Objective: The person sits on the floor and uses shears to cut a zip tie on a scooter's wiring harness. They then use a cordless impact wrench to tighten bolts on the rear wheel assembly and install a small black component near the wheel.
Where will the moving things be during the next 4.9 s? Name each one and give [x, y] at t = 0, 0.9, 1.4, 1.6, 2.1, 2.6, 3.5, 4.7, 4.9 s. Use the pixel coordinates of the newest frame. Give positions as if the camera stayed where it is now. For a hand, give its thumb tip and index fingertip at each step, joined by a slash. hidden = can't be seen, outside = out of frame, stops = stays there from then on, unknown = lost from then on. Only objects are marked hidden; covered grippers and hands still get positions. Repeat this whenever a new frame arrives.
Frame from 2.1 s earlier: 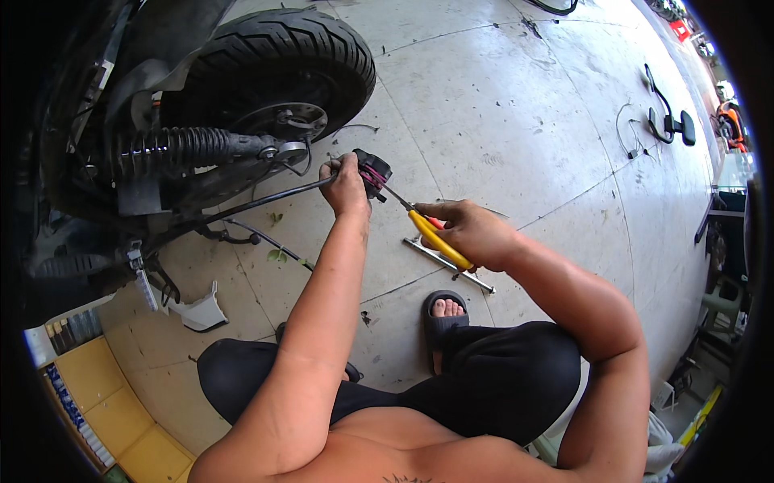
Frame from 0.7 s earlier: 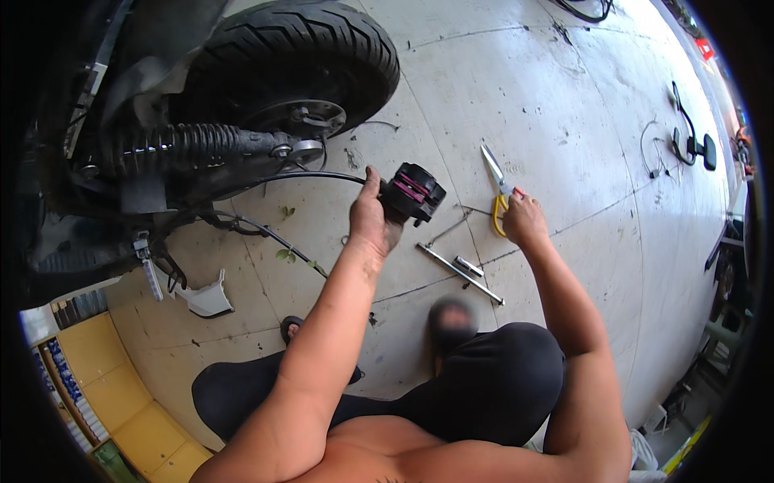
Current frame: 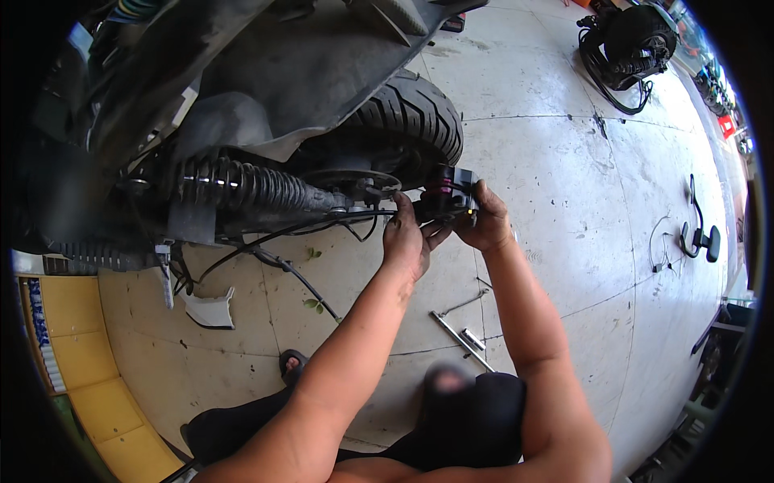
black brake caliper with hose: [449, 196] [435, 194] [431, 186] [428, 185] [426, 191] hidden hidden [397, 173] [396, 175]
left hand: [398, 191]/[428, 200] [375, 217]/[386, 216] [382, 215]/[390, 214] [380, 214]/[390, 212] [382, 214]/[392, 215] [378, 220]/[387, 218] [391, 276]/[398, 266] [350, 174]/[353, 177] [349, 174]/[353, 176]
right hand: [482, 181]/[444, 172] [450, 172]/[437, 174] [435, 177]/[445, 168] [430, 180]/[446, 172] [419, 175]/[437, 171] [398, 200]/[425, 171] [411, 178]/[424, 167] [389, 180]/[412, 165] [389, 181]/[414, 164]

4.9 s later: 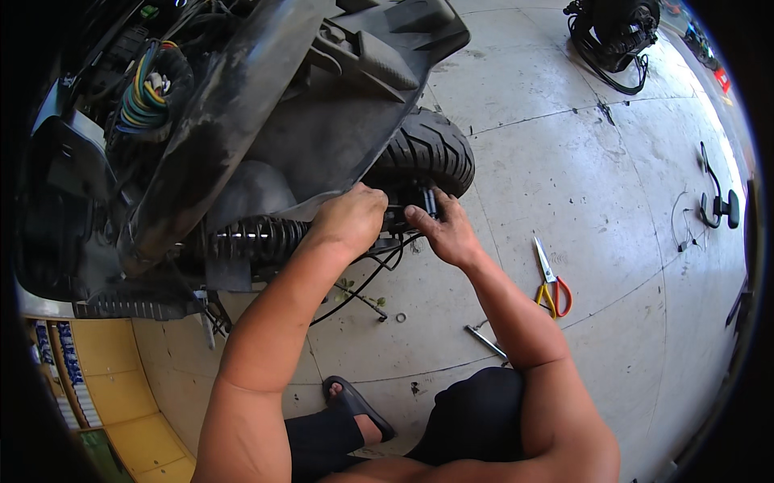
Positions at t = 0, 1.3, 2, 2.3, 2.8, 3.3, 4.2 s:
black brake caliper with hose: [414, 203] [408, 217] [407, 210] [406, 210] [407, 208] [403, 206] [417, 219]
left hand: [370, 210]/[374, 211] [370, 214]/[370, 215] [371, 214]/[372, 217] [372, 218]/[372, 220] [375, 220]/[366, 213] [360, 211]/[364, 208] [357, 203]/[359, 191]
right hand: [408, 210]/[430, 189] [431, 187]/[423, 193] [414, 215]/[422, 188] [408, 215]/[422, 189] [398, 213]/[421, 182] [393, 207]/[418, 184] [417, 176]/[405, 191]

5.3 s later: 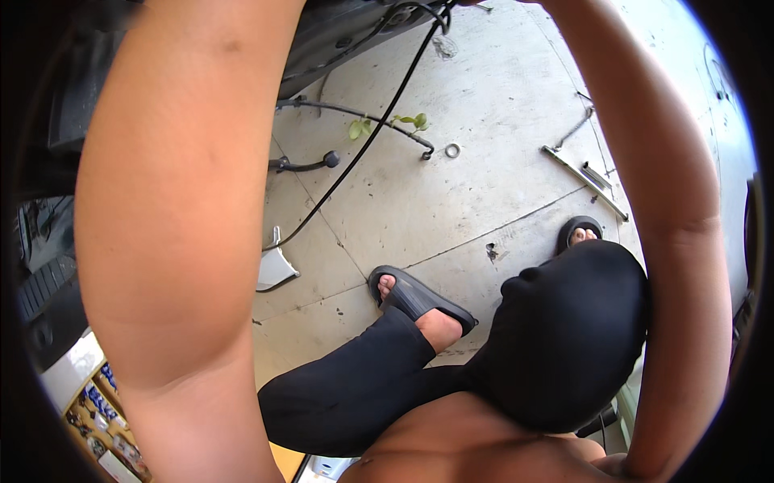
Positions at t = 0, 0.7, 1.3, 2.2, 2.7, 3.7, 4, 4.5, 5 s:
left hand: outside outside outside outside [383, 33]/[367, 14] [423, 16]/[363, 6] [427, 9]/[370, 1] [365, 21]/outside outside
right hand: outside outside outside [629, 31]/[649, 41] stops

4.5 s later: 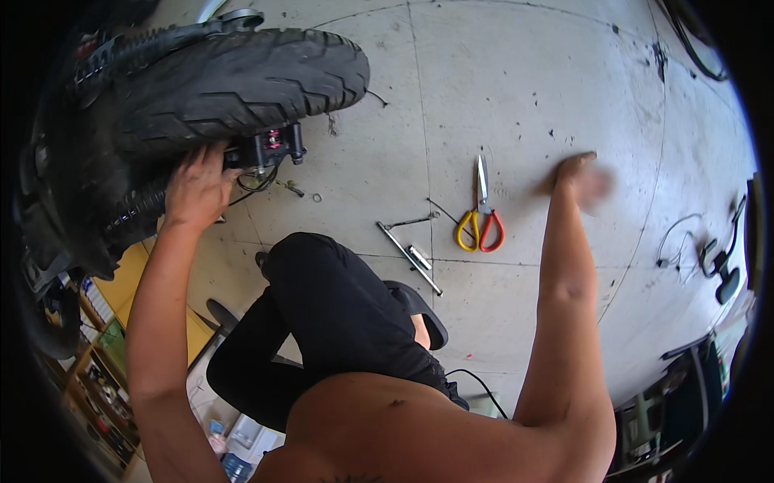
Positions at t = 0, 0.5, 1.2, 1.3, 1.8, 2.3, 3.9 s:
left hand: [231, 169]/[223, 136] [241, 149]/[225, 123] [245, 156]/[233, 132] [255, 145]/[244, 117] [210, 285]/[214, 270] [117, 162]/[114, 154] [265, 263]/[274, 262]
right hand: [593, 158]/[612, 177] [595, 145]/[618, 170] [575, 188]/[595, 199] [574, 188]/[593, 199] [594, 158]/[599, 156] [287, 260]/[299, 249] [455, 361]/[459, 354]

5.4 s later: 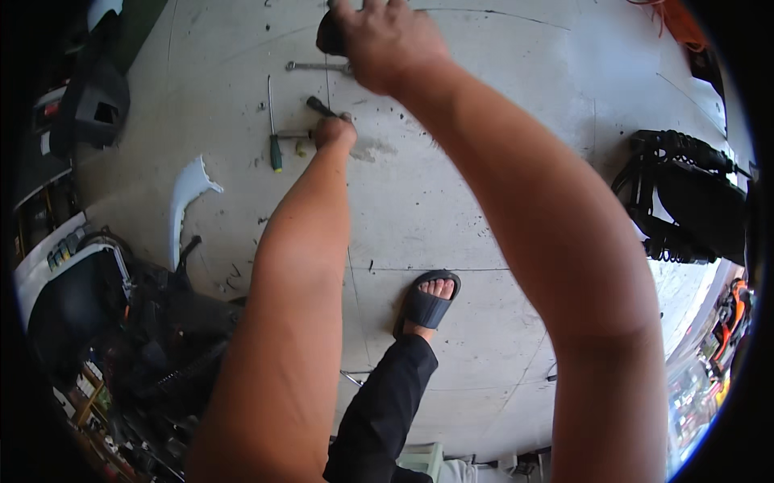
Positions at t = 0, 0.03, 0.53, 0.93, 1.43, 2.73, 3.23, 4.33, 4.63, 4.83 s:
blue cordless impact wrench: [337, 31] [340, 35] [489, 465] outside outside [299, 431] [318, 415] [297, 407] [292, 412] [297, 415]
long black socket: [323, 110] [324, 112] [286, 287] [279, 398] [284, 470] [270, 415] [300, 392] [287, 395] [289, 400] [296, 400]
long silver wrench bar: [358, 398] [358, 398] [358, 398] [358, 398] [358, 398] [358, 398] [358, 398] [358, 398] [358, 398] [364, 377]
left hand: [352, 115]/[342, 132] [347, 119]/[341, 136] [447, 357]/[467, 366] outside [289, 472]/[294, 468] [272, 395]/[276, 399] [261, 373]/[264, 371] [292, 396]/[298, 395] [299, 397]/[296, 397] [306, 402]/[305, 401]
right hand: [367, 56]/[352, 10] [369, 56]/[354, 12] [533, 478]/[577, 432] outside outside [298, 431]/[299, 425] [314, 415]/[317, 402] [293, 398]/[301, 394] [320, 395]/[321, 385] [379, 388]/[386, 385]

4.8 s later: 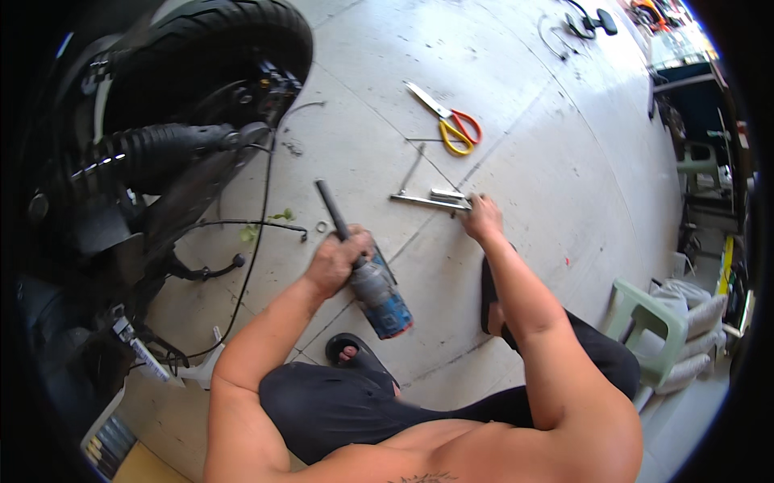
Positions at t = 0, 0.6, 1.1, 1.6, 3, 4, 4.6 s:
long silver wrench bar: [432, 202] [424, 40] outside outside [385, 7] [416, 83] [416, 83]
left hand: [365, 232]/[367, 246] [266, 109]/[251, 82] [258, 103]/[238, 89] [256, 105]/[233, 84] [259, 100]/[232, 68] [287, 269]/[290, 268] [266, 276]/[272, 272]
right hand: [469, 215]/[472, 205] [393, 85]/[397, 78] [309, 31]/[324, 27] [311, 23]/[325, 19] [338, 36]/[348, 38] [267, 58]/[292, 76] [252, 74]/[265, 90]

